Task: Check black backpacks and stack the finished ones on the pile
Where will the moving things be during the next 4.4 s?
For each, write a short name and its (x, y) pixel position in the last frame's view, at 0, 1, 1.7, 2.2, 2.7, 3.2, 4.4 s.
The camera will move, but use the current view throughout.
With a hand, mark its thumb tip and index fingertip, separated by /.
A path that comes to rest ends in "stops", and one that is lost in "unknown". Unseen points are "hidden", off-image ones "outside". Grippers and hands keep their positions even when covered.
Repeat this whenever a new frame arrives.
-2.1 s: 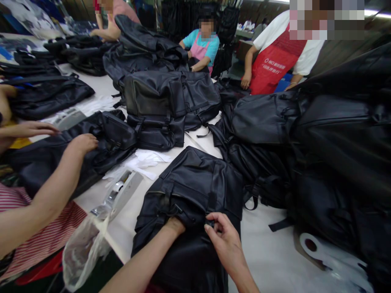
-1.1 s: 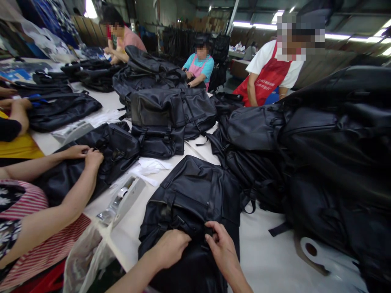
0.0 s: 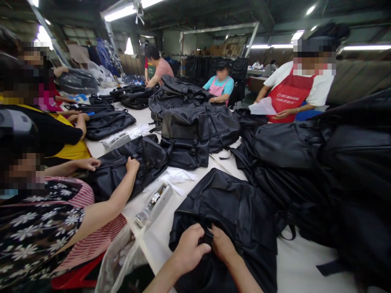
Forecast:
black backpack: (225, 232) (219, 235) (216, 226) (217, 236) (217, 231) (212, 243) (219, 249)
left hand: (206, 249)/(201, 245) (194, 242)/(195, 241) (197, 236)/(196, 238) (193, 248)/(194, 244) unknown

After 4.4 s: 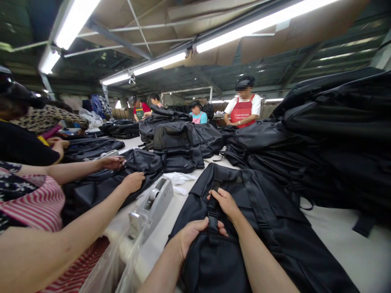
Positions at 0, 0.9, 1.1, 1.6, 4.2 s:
black backpack: (244, 232) (242, 234) (242, 233) (242, 239) (228, 224)
left hand: (209, 219)/(221, 226) (210, 223)/(222, 230) (211, 227)/(222, 232) (211, 219)/(220, 230) outside/(296, 252)
right hand: (211, 191)/(209, 194) (211, 191)/(210, 196) (212, 191)/(211, 196) (213, 183)/(211, 190) (245, 195)/(251, 195)

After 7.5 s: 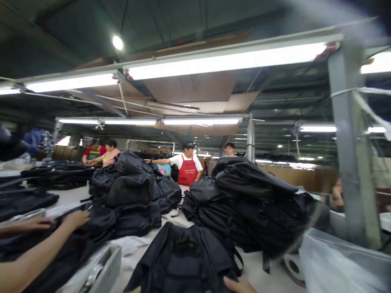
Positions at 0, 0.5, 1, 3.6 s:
black backpack: (182, 265) (213, 230) (158, 167) (147, 190)
black backpack: (254, 179) (254, 179) (254, 179) (246, 187)
right hand: (222, 272)/(218, 286) (204, 228)/(204, 217) (185, 161)/(193, 164) (247, 184)/(244, 184)

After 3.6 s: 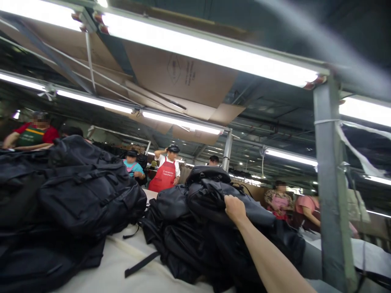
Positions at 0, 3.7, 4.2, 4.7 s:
black backpack: (229, 208) (186, 265) (169, 272) (174, 264)
right hand: (230, 204)/(226, 203) (236, 259)/(237, 256) (229, 279)/(221, 278) outside

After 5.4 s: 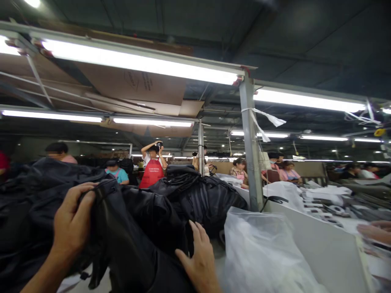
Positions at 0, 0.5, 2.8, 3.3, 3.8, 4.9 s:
black backpack: (141, 240) (134, 245) hidden outside outside outside
right hand: (183, 251)/(189, 227) (166, 226)/(169, 211) outside unknown

